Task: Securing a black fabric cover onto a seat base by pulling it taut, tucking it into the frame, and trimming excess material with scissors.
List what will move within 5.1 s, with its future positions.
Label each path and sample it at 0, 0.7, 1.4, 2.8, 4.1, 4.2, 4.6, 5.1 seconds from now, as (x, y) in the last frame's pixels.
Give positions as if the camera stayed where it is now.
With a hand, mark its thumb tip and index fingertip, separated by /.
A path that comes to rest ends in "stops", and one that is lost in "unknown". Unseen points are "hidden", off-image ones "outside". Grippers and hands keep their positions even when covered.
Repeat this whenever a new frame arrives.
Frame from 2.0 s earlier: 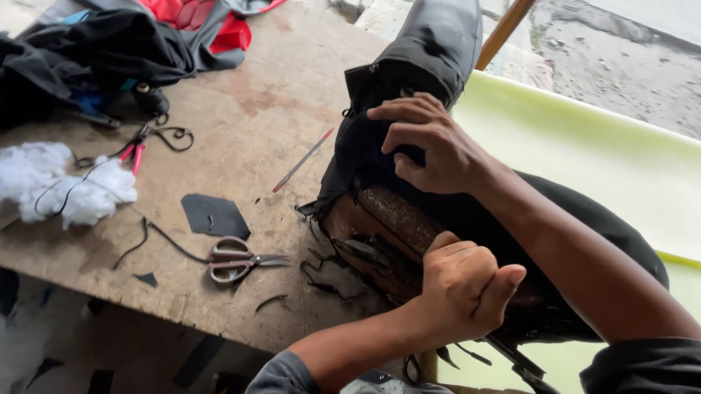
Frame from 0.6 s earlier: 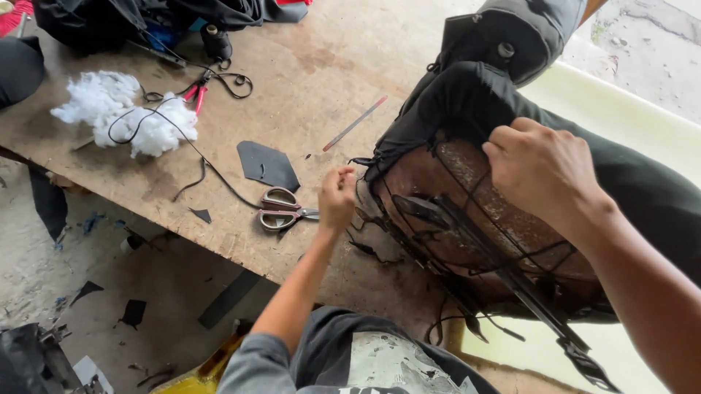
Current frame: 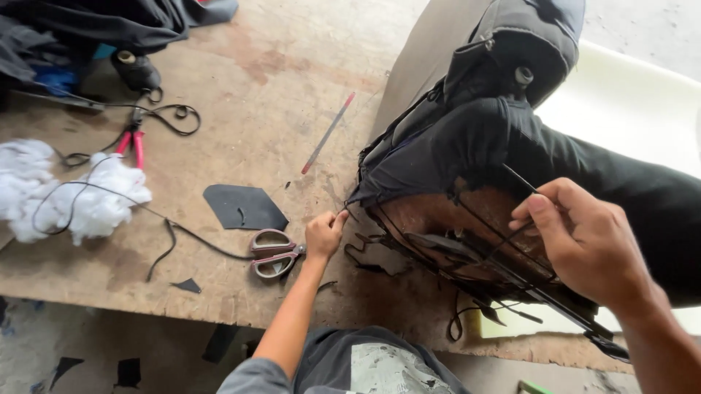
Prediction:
long black lacing cord: (506, 236) (481, 206) (506, 235) (534, 263) (539, 303) (541, 308) (531, 298) (537, 279)
short black cord: (347, 206) (334, 260) (320, 247) (341, 229) stops
left hand: (342, 212)/(332, 230) (318, 289)/(310, 308) (304, 285)/(297, 293) outside (572, 337)/(562, 332) (576, 344)/(566, 340) (566, 321)/(560, 321) (605, 297)/(608, 288)
right hand: (532, 199)/(525, 211) (505, 178)/(516, 207) (547, 210)/(546, 226) (537, 266)/(523, 282) (545, 329)/(536, 327) (544, 335)/(539, 330) (585, 306)/(587, 292) (575, 301)/(575, 286)

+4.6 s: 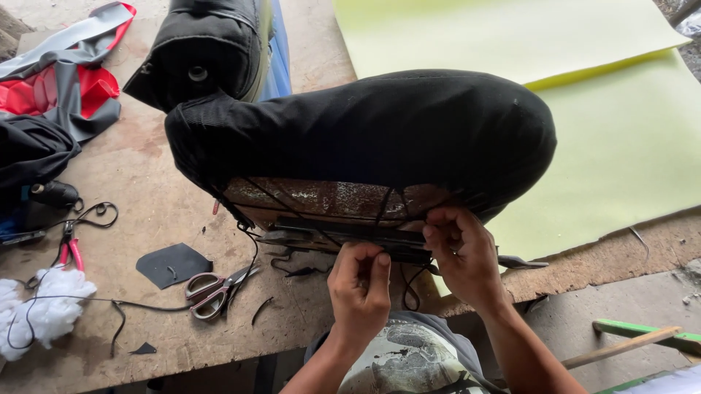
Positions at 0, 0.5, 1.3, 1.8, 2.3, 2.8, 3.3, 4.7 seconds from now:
long black lacing cord: (356, 246) (369, 225) (406, 215) (397, 218) (396, 225) (396, 225) (388, 209) (391, 220)
left hand: (381, 256)/(381, 258) (426, 215)/(427, 205) (421, 285)/(427, 288) (414, 309)/(417, 320) (362, 331)/(358, 348) unknown
right hand: (428, 230)/(431, 215) (438, 228)/(431, 213) (424, 230)/(420, 222) (422, 226)/(432, 231) (432, 228)/(439, 233) (419, 221)/(426, 222) (445, 215)/(439, 200) (403, 227)/(404, 226)

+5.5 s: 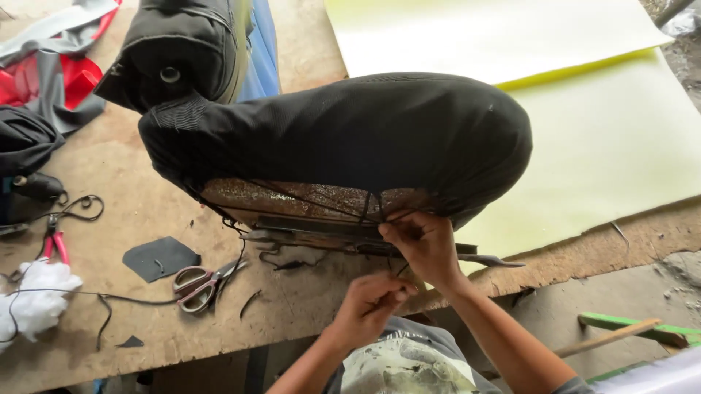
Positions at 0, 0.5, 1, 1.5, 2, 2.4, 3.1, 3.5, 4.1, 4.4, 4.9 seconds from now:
scissors with maroon handles: (206, 283) (206, 283) (206, 283) (206, 283) (206, 283) (203, 278) (216, 300) (287, 290) (310, 260) (314, 266) (273, 277)
long black lacing cord: (375, 222) (309, 201) (341, 211) (371, 220) (382, 207) (389, 210) (391, 207) (383, 212) stops
left hand: (407, 292)/(416, 291) (387, 212)/(390, 211) (380, 218)/(380, 214) (381, 261)/(383, 281) (288, 261)/(287, 255) (194, 287)/(186, 269) (228, 324)/(219, 314) (279, 324)/(280, 294) (296, 289)/(287, 270) (308, 283)/(303, 275) (256, 290)/(261, 269)
right hand: (381, 229)/(386, 226) (390, 222)/(390, 235) (390, 219)/(387, 233) (381, 228)/(389, 226) (383, 224)/(393, 222) (378, 241)/(380, 234) (396, 254)/(386, 253) (385, 256)/(382, 272) (384, 254)/(382, 284) (379, 260)/(383, 293) (367, 239)/(381, 240)

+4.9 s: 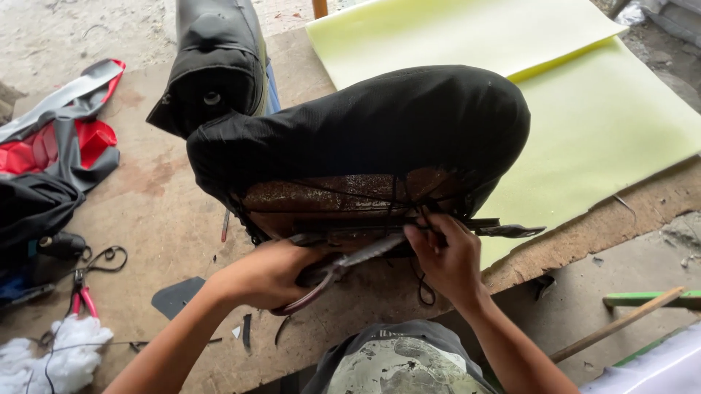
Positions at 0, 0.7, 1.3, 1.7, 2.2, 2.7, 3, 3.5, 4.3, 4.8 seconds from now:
scissors with maroon handles: (337, 266) (323, 223) (359, 214) (354, 217) (206, 348) (214, 326) (217, 332) stops
long black lacing cord: (407, 206) (398, 202) (397, 200) (391, 204) (385, 208) stops
short black cord: (271, 278) (271, 278) (271, 278) (271, 278) (271, 278) (271, 278) (269, 252) (286, 261) (287, 271) (288, 278)
left hand: (315, 289)/(312, 272) (291, 258)/(282, 239) (325, 223)/(318, 228) (325, 219)/(321, 226) (222, 358)/(206, 373) (229, 307)/(228, 299) (254, 254)/(244, 240) (259, 236)/(274, 246) (277, 252)/(282, 267) (272, 246)/(278, 259)
right hand: (408, 227)/(421, 227) (390, 212)/(396, 212) (383, 220)/(384, 221) (374, 252)/(373, 249) unknown

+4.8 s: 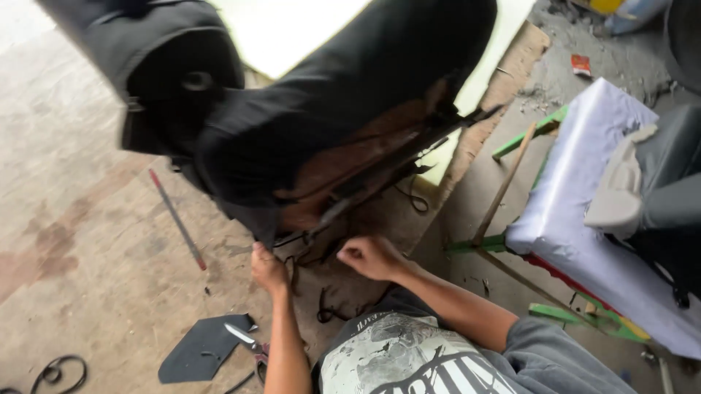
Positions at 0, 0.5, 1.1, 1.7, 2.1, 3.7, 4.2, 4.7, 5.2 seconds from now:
looped black cord: (418, 201) (416, 197) (403, 195) (403, 217) (433, 176) hidden hidden hidden hidden
left hand: (257, 241)/(268, 252) (258, 252)/(268, 258) (279, 241)/(284, 239) (413, 194)/(404, 194) (472, 141)/(471, 159) unknown
right hand: (340, 252)/(342, 253) (426, 169)/(434, 164) (414, 198)/(421, 206) (423, 235)/(431, 241) (455, 158)/(454, 161) (458, 62)/(418, 44) (452, 70)/(427, 36) (465, 71)/(446, 31) (450, 95)/(434, 53)

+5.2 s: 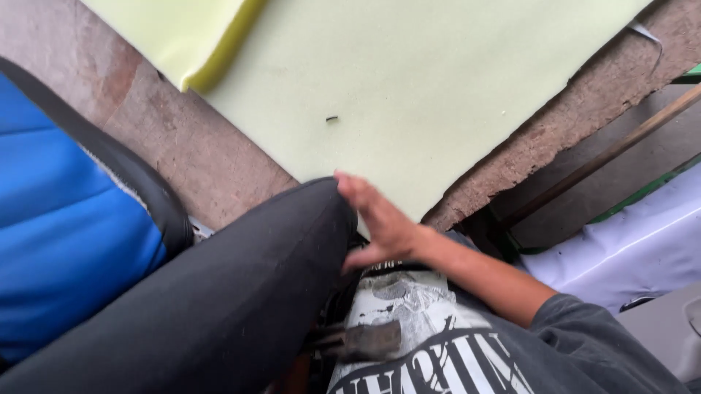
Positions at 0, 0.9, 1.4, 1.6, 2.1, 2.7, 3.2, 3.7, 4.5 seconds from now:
looped black cord: hidden (326, 293) (325, 296) (323, 302) (314, 313) (325, 301) (331, 280) (323, 269) hidden
left hand: (310, 340)/(303, 348) (314, 330)/(309, 338) (303, 288)/(301, 285) (306, 279)/(306, 275) (287, 310)/(286, 303) (304, 287)/(309, 296) (300, 308)/(304, 302) (177, 322)/(158, 323) (179, 319)/(190, 326)
right hand: (337, 273)/(336, 185) (346, 256)/(351, 243) (331, 270)/(337, 265) (326, 276)/(332, 274) (329, 293)/(341, 292) (342, 274)/(345, 273) (342, 270)/(351, 270) (329, 249)/(328, 250) (319, 311)/(310, 317)

